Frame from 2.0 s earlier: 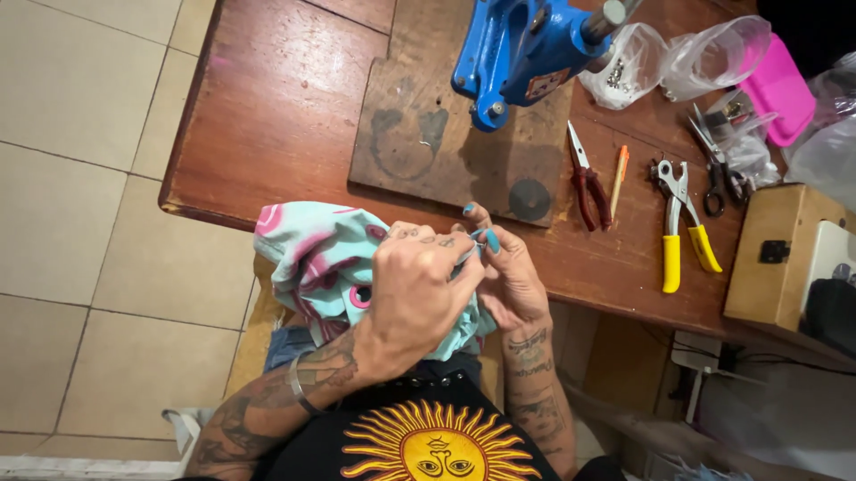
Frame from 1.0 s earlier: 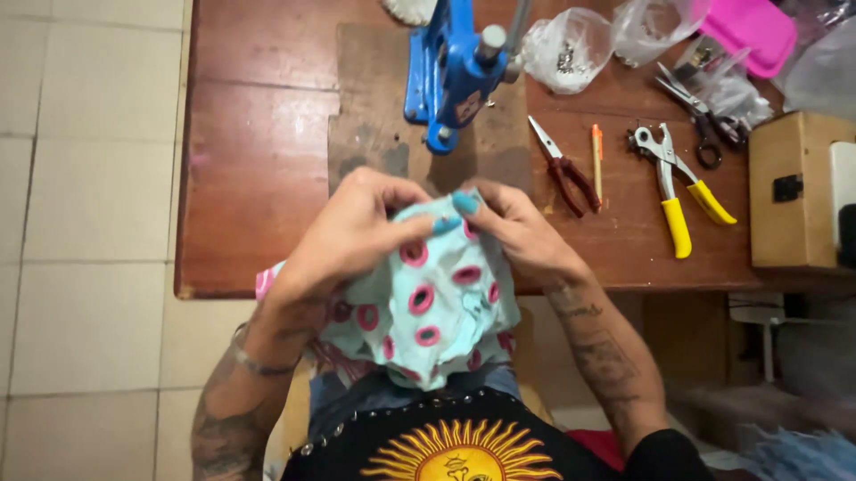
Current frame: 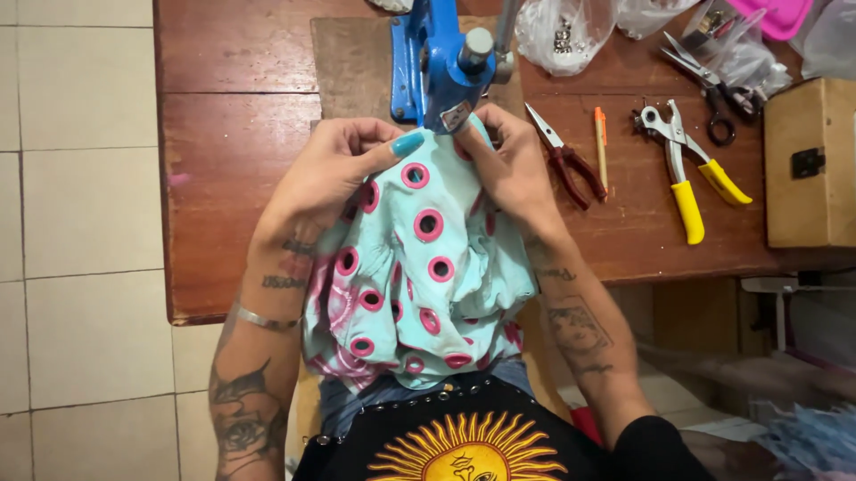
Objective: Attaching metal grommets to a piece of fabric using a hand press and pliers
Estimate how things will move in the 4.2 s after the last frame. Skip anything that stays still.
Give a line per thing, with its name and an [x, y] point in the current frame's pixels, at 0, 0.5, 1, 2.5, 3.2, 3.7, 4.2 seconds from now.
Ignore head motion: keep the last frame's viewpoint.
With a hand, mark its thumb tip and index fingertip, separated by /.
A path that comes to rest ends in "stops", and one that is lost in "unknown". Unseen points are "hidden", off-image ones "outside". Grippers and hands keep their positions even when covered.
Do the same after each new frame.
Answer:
mint fabric garment with pink eyelets: [417, 257] [420, 264] [410, 279] [428, 323] [426, 312] [433, 317] [443, 309]
metal lever of the blue hand press: [508, 21] [512, 2] hidden [503, 25] stops
left hand: [413, 146]/[414, 147] [409, 147]/[408, 155] [409, 158]/[411, 164] [417, 254]/[430, 251] [400, 280]/[389, 253] [462, 257]/[459, 255] [442, 247]/[444, 250]
right hand: [455, 122]/[458, 137] outside [650, 393]/[653, 429] [461, 226]/[454, 227] [481, 217]/[483, 223] [501, 222]/[497, 228] [486, 222]/[483, 219]

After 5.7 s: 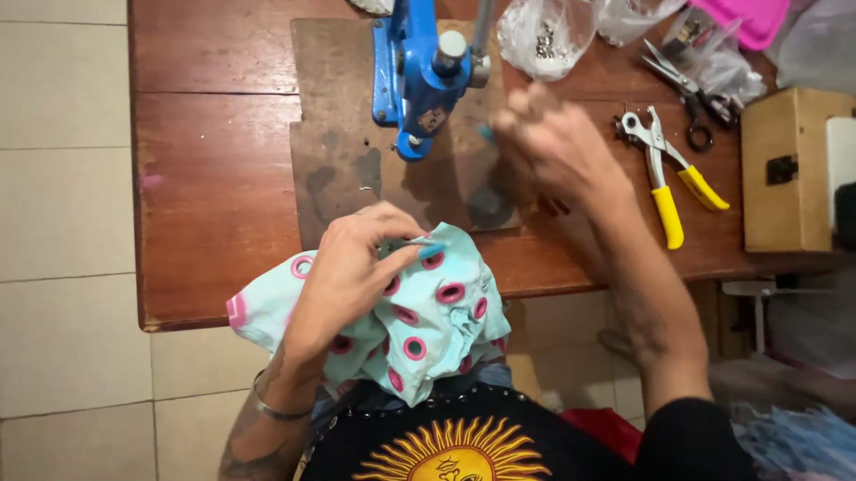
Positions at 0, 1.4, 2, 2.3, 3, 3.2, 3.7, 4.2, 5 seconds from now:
mint fabric garment with pink eyelets: [408, 310] [388, 362] [390, 359] [385, 365] [382, 354] [382, 354] [378, 366] [385, 365] [398, 377]
left hand: [427, 250]/[430, 242] [438, 344]/[433, 311] [450, 329]/[439, 304] [443, 329]/[438, 305] [438, 318]/[424, 289] [436, 319]/[426, 292] [431, 329]/[424, 301] [440, 333]/[431, 306] [435, 347]/[426, 341]
right hand: [497, 140]/[494, 125] [465, 298]/[457, 301] [467, 318]/[464, 308] [462, 328]/[455, 318] [454, 312]/[446, 306] [451, 321]/[442, 306] [480, 339]/[443, 316] [443, 326]/[451, 334] [449, 335]/[448, 332]

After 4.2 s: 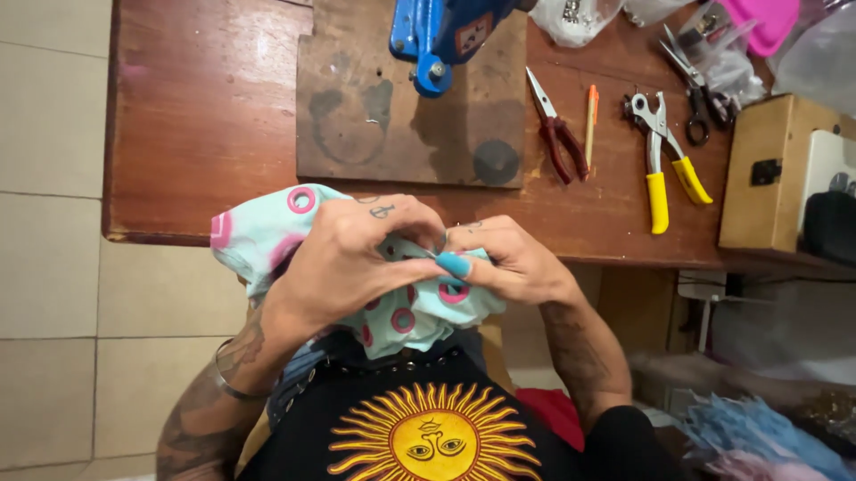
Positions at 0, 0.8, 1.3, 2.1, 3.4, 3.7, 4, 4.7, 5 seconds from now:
mint fabric garment with pink eyelets: [391, 294] [401, 308] [420, 284] [416, 281] [395, 277] [392, 281] stops
left hand: [454, 266]/[449, 237] [446, 281]/[437, 275] [460, 268]/[458, 266] [434, 260]/[422, 267] [430, 246]/[424, 250] [426, 250]/[420, 253] [431, 249]/[426, 254] stops
right hand: [455, 262]/[458, 276] [460, 272]/[454, 273] [477, 227]/[473, 237] outside/[596, 1] [488, 122]/[499, 111] [457, 150]/[470, 108] [453, 185]/[454, 160] [474, 159]/[489, 123] [479, 135]/[493, 127]

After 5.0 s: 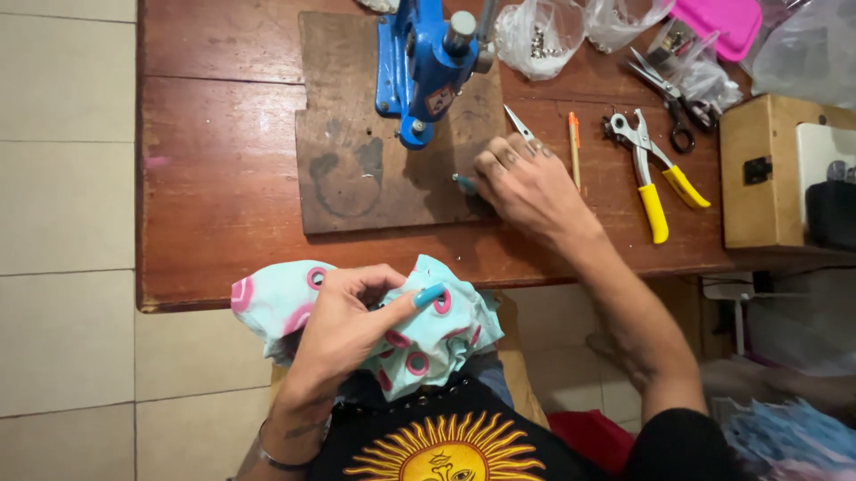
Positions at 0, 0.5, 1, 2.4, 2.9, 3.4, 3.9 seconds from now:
mint fabric garment with pink eyelets: [401, 327] [393, 324] [335, 316] [340, 330] [343, 334] [390, 322] [400, 257]
left hand: [431, 293]/[427, 298] [427, 283]/[424, 287] [440, 292]/[444, 296] [453, 319]/[451, 331] [452, 327]/[450, 335] [446, 271]/[446, 270] [404, 151]/[407, 144]
right hand: [466, 175]/[478, 166] [464, 202]/[473, 202] [472, 276]/[467, 277] [474, 303]/[460, 305] [468, 309]/[453, 310] [456, 251]/[446, 265] [430, 122]/[432, 141]

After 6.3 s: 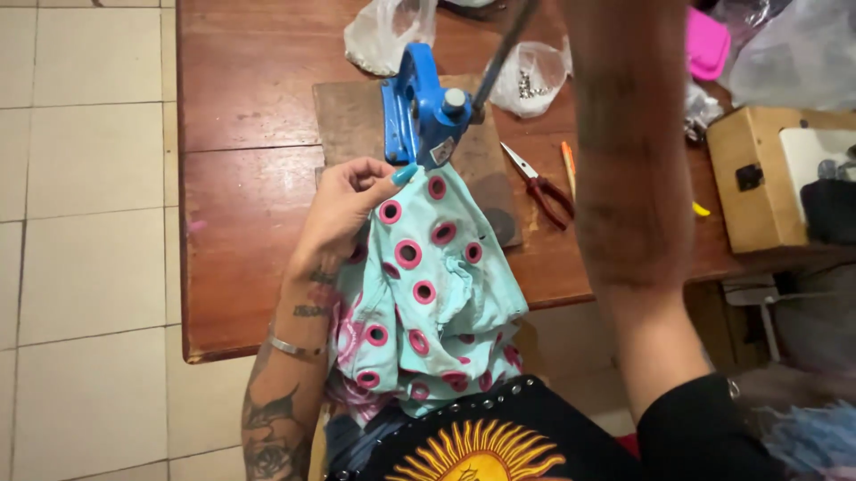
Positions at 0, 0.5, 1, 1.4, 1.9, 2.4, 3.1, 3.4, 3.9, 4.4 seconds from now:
mint fabric garment with pink eyelets: [428, 287] [424, 292] [419, 292] [429, 303] [433, 300] [431, 305] [429, 300] [430, 302] [423, 332] [410, 355]
metal lever of the blue hand press: hidden [498, 198] [499, 181] [478, 42] [481, 35] [481, 35] [481, 35] [481, 35] hidden hidden
small cylindrical metal press die: hidden hidden hidden hidden hidden hidden hidden hidden [455, 310] [484, 371]
left hand: [407, 178]/[400, 176] [407, 179]/[400, 179] [402, 178]/[394, 179] [410, 178]/[406, 173] [413, 190]/[411, 194] [419, 193]/[422, 185] [410, 184]/[416, 177] [416, 205]/[424, 200] [444, 317]/[436, 319] [465, 392]/[462, 381]

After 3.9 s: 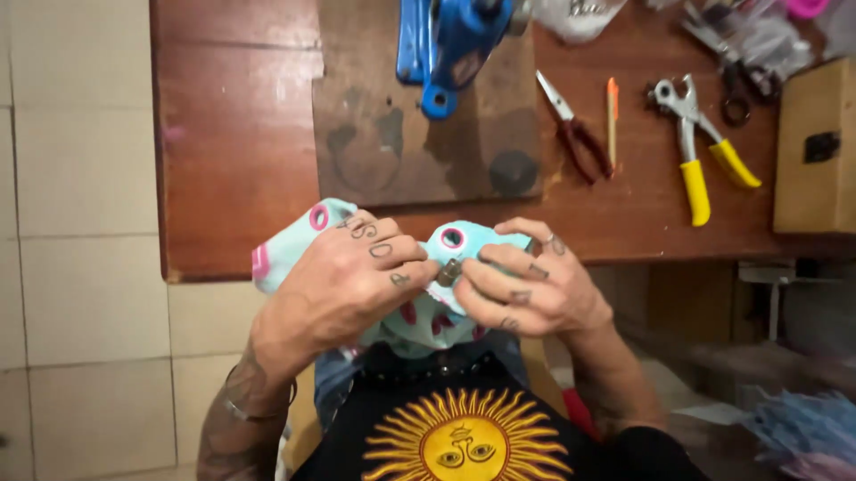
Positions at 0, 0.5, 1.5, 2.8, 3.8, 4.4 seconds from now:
mint fabric garment with pink eyelets: [408, 294] [389, 320] [419, 346] [408, 341] [376, 353] [374, 342]
small cylindrical metal press die: [448, 273] [472, 345] [462, 404] [427, 377] [431, 413] hidden
left hand: [433, 281]/[425, 281] [445, 374]/[446, 355] [435, 412]/[452, 405] [394, 390]/[417, 383] [406, 430]/[417, 401] [407, 426]/[423, 391]
right hand: [472, 317]/[458, 289] [479, 360]/[479, 337] [471, 387]/[473, 390] [437, 402]/[448, 374] [441, 425]/[466, 400] [449, 386]/[457, 372]

